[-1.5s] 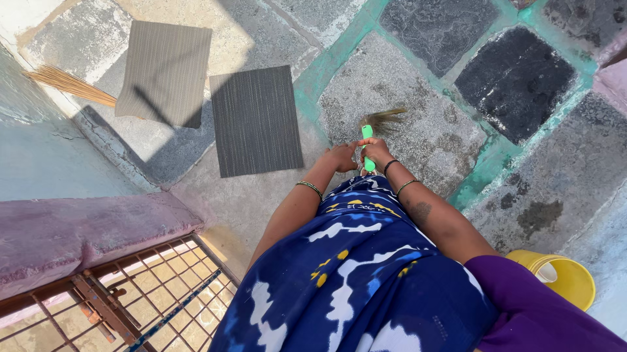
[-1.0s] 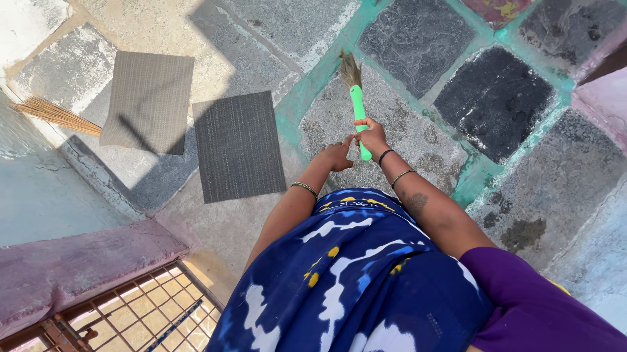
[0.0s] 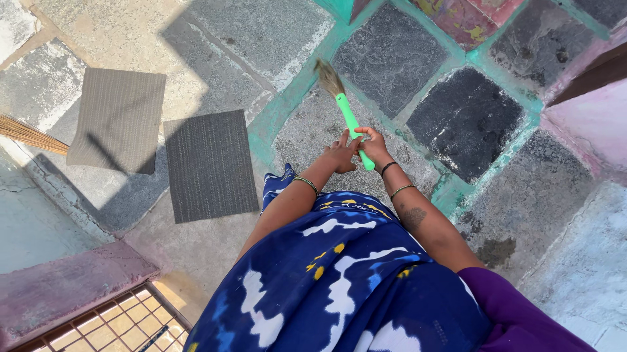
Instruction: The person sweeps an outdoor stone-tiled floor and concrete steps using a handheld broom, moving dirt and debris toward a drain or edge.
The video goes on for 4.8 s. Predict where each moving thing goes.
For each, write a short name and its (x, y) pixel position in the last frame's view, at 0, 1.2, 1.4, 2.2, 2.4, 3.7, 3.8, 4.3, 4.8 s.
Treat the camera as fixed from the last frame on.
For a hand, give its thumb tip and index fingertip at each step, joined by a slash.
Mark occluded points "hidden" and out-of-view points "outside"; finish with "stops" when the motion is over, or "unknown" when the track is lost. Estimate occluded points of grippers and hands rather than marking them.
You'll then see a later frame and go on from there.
grass broom with green handle: (345, 106) (344, 51) (363, 49) (299, 34) (293, 8) (295, 105) (294, 99) (282, 54) (301, 170)
left hand: (355, 170)/(361, 136) (368, 120)/(369, 94) (367, 116)/(372, 89) (338, 84)/(329, 60) (336, 74)/(323, 50) (345, 90)/(319, 88) (345, 88)/(319, 84) (344, 109)/(319, 103) (362, 151)/(343, 153)
right hand: (355, 145)/(355, 132) (361, 101)/(362, 89) (369, 97)/(372, 84) (331, 69)/(324, 58) (328, 46)/(320, 34) (333, 90)/(318, 96) (332, 89)/(318, 93) (315, 87)/(303, 85) (337, 151)/(325, 154)

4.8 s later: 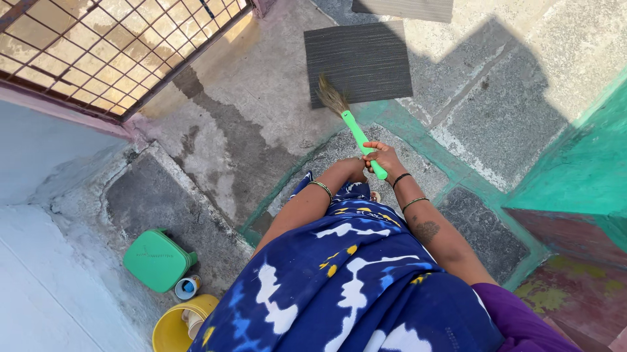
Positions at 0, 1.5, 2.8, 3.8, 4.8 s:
grass broom with green handle: (350, 120) (308, 127) (266, 110) (215, 85) (240, 58)
left hand: (365, 183)/(364, 168) (313, 178)/(309, 150) (259, 134)/(248, 112) (234, 99)/(220, 81) (238, 83)/(230, 64)
right hand: (366, 157)/(364, 146) (312, 159)/(309, 148) (278, 130)/(279, 128) (246, 97)/(238, 97) (246, 79)/(242, 78)

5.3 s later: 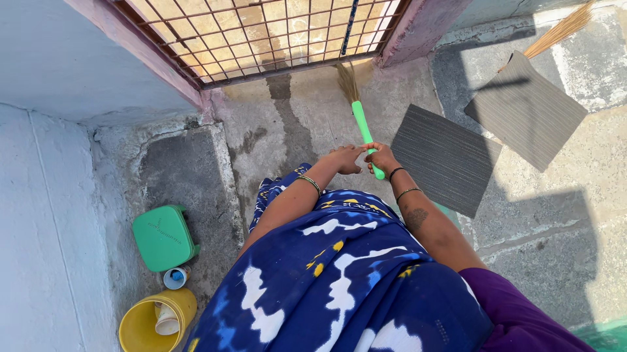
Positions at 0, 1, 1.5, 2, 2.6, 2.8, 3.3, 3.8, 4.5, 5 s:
grass broom with green handle: (359, 111) (347, 101) (364, 165) (315, 151) (340, 204) (313, 201) (283, 161) (277, 189) (202, 154) (245, 180)
left hand: (360, 174)/(364, 148) (339, 162)/(355, 140) (311, 185)/(332, 168) (307, 196)/(326, 177) (295, 228)/(311, 208) (291, 233)/(306, 211) (264, 226)/(277, 203) (233, 215)/(248, 191) (205, 218)/(223, 188) (213, 221)/(231, 195)
right hand: (366, 159)/(362, 150) (346, 152)/(347, 142) (335, 175)/(339, 171) (311, 189)/(311, 182) (314, 221)/(318, 212) (301, 219)/(297, 215) (281, 209)/(285, 195) (253, 201)/(257, 195) (221, 208)/(224, 200) (247, 224)/(244, 215)

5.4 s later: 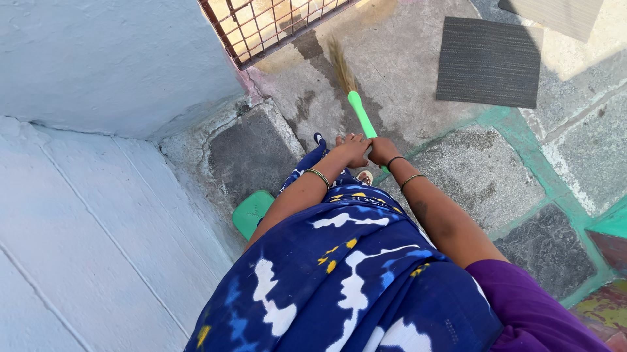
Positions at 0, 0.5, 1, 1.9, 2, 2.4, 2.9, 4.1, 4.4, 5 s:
grass broom with green handle: (356, 102) (349, 126) (353, 97) (408, 85) (423, 84) (407, 109) (354, 80) (368, 130) (366, 151) (362, 124)
left hand: (366, 166)/(370, 140) (347, 162)/(350, 137) (352, 153)/(360, 134) (380, 117)/(393, 100) (386, 115)/(403, 98) (369, 129)/(388, 114) (342, 143)/(362, 126) (309, 165)/(333, 155) (322, 173)/(345, 161) (346, 186)/(365, 169)
right hand: (372, 155)/(367, 148) (364, 162)/(358, 161) (359, 150)/(355, 143) (397, 130)/(404, 116) (403, 127)/(417, 116) (380, 125)/(382, 126) (346, 132)/(344, 132) (335, 158)/(340, 158) (339, 168)/(339, 171) (350, 175)/(361, 162)

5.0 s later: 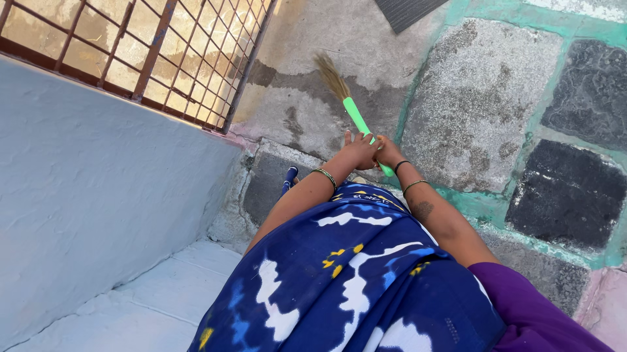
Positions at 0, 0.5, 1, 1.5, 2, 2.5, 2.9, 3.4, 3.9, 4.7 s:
grass broom with green handle: (351, 107) (356, 127) (331, 141) (382, 90) (361, 90) (324, 46) (367, 55) (317, 54) (359, 51) (400, 45)
left hand: (376, 168)/(382, 142) (370, 165)/(371, 139) (379, 165)/(375, 135) (378, 150)/(381, 124) (354, 122)/(357, 98) (348, 105)/(350, 81) (334, 103)/(342, 76) (342, 104)/(348, 79) (369, 91)/(380, 67) (385, 86)/(398, 60)
right hand: (372, 155)/(374, 137) (367, 159)/(367, 157) (367, 163)/(368, 164) (389, 132)/(389, 116) (356, 110)/(357, 113) (338, 86)/(340, 84) (349, 77)/(353, 79) (333, 99)/(334, 98) (363, 72)/(361, 76) (394, 76)/(394, 77)

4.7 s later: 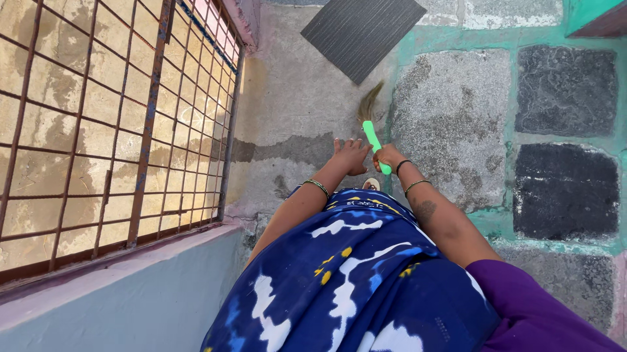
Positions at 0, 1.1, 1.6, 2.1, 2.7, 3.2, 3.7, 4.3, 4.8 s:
grass broom with green handle: (368, 127) (401, 118) (448, 84) (472, 115) (490, 57) (505, 106) (485, 69) (581, 189) (578, 167)
left hand: (366, 173)/(371, 145) (398, 162)/(406, 135) (439, 157)/(451, 136) (448, 150)/(461, 128) (461, 107)/(485, 89) (474, 105)/(500, 89) (480, 122)/(506, 105) (539, 170)/(565, 163) (577, 205)/(598, 194)
right hand: (371, 156)/(371, 156) (397, 152)/(400, 149) (443, 140)/(454, 126) (454, 137)/(455, 138) (471, 108)/(485, 105) (480, 118)/(478, 121) (473, 123)/(470, 122) (544, 187)/(544, 188) (557, 202)/(556, 202)

